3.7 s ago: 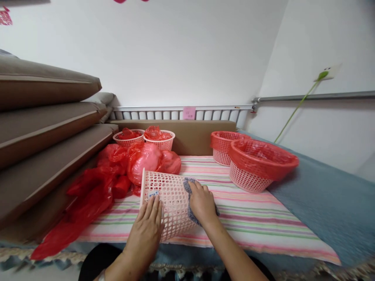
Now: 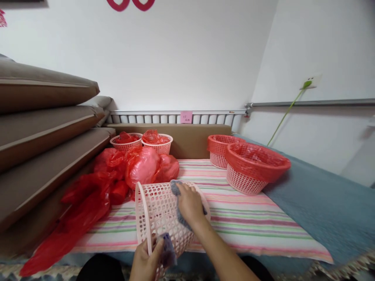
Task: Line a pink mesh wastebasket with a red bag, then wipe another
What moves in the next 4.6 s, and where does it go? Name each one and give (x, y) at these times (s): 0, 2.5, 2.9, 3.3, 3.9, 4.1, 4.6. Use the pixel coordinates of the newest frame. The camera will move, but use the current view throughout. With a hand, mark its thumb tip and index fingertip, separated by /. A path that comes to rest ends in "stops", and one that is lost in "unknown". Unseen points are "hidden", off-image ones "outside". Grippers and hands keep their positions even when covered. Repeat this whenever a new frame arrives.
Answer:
pink mesh wastebasket: (170, 219) hidden (179, 214) (182, 215) (181, 216) (181, 216) (178, 214)
gray cleaning cloth: (181, 204) (204, 210) (197, 210) (161, 205) (202, 211) (175, 206) (196, 202)
right hand: (182, 195)/(176, 184) (207, 197)/(201, 184) (198, 201)/(192, 187) (161, 204)/(155, 190) (201, 194)/(199, 183) (175, 196)/(170, 184) (197, 191)/(190, 181)

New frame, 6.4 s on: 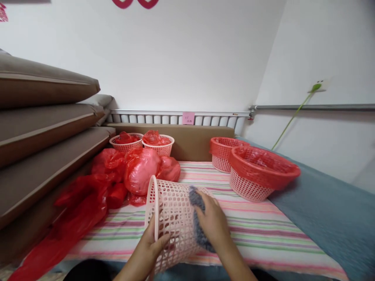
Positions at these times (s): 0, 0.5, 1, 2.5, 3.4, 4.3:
pink mesh wastebasket: (180, 222) (181, 223) (186, 220) (206, 226) (202, 226) (201, 226)
gray cleaning cloth: (200, 219) (163, 200) (167, 216) (182, 209) (178, 192) (177, 187)
left hand: (171, 228)/(162, 204) (166, 238)/(157, 211) (170, 232)/(166, 205) (187, 231)/(177, 202) (184, 234)/(168, 207) (183, 234)/(167, 207)
right hand: (199, 208)/(193, 192) (163, 187)/(158, 183) (165, 229)/(158, 221) (185, 239)/(180, 200) (180, 204)/(175, 195) (181, 196)/(176, 187)

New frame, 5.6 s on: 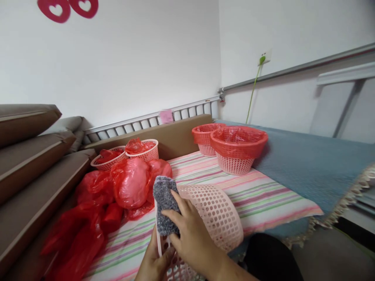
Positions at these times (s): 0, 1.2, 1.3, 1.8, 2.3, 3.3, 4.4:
gray cleaning cloth: (166, 205) (172, 199) (175, 200) (172, 206) (173, 198) (172, 203) (169, 188)
left hand: (173, 241)/(164, 213) (177, 235)/(168, 213) (177, 237)/(168, 214) (177, 240)/(168, 215) (176, 237)/(168, 214) (176, 237)/(169, 217) (176, 232)/(165, 213)
right hand: (174, 229)/(161, 211) (177, 225)/(165, 216) (183, 229)/(168, 222) (176, 240)/(163, 218) (177, 217)/(164, 214) (172, 220)/(165, 223) (163, 212)/(159, 188)

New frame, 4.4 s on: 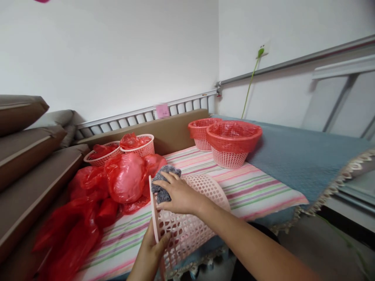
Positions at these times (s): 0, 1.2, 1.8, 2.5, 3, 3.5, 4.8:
pink mesh wastebasket: (189, 218) (190, 226) (195, 213) (196, 215) (202, 216) (200, 218) (201, 220)
gray cleaning cloth: (164, 183) (162, 176) (175, 187) (171, 171) (182, 187) (175, 169) (175, 173)
left hand: (170, 226)/(160, 207) (170, 241)/(159, 218) (180, 225)/(174, 206) (180, 226)/(165, 204) (181, 222)/(174, 201) (176, 236)/(164, 211) (180, 229)/(169, 207)
right hand: (158, 207)/(154, 183) (159, 189)/(154, 189) (173, 211)/(167, 214) (166, 181)/(162, 183) (175, 207)/(169, 205) (168, 181)/(164, 179) (169, 185)/(163, 176)

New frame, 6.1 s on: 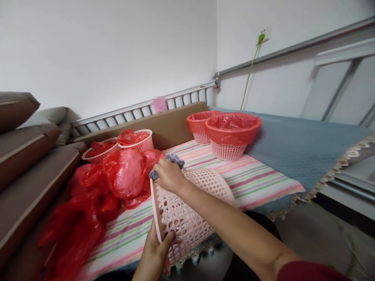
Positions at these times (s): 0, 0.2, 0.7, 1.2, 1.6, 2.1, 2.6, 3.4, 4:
pink mesh wastebasket: (190, 213) (194, 212) (195, 210) (193, 208) (195, 206) (194, 215) (190, 207) (185, 217) (185, 211)
gray cleaning cloth: (168, 165) (173, 180) (175, 167) (174, 175) (179, 198) (174, 172) (171, 177) (160, 169) (168, 200)
left hand: (174, 225)/(160, 205) (175, 223)/(167, 205) (180, 231)/(166, 209) (180, 234)/(170, 217) (179, 236)/(174, 231) (173, 226)/(159, 207) (167, 219)/(155, 197) (165, 239)/(163, 214) (168, 230)/(166, 220)
right hand: (161, 174)/(158, 173) (164, 200)/(163, 198) (163, 180)/(163, 179) (163, 194)/(163, 193) (168, 227)/(172, 225) (163, 185)/(161, 181) (165, 196)/(155, 189) (153, 179)/(150, 178) (164, 224)/(159, 227)

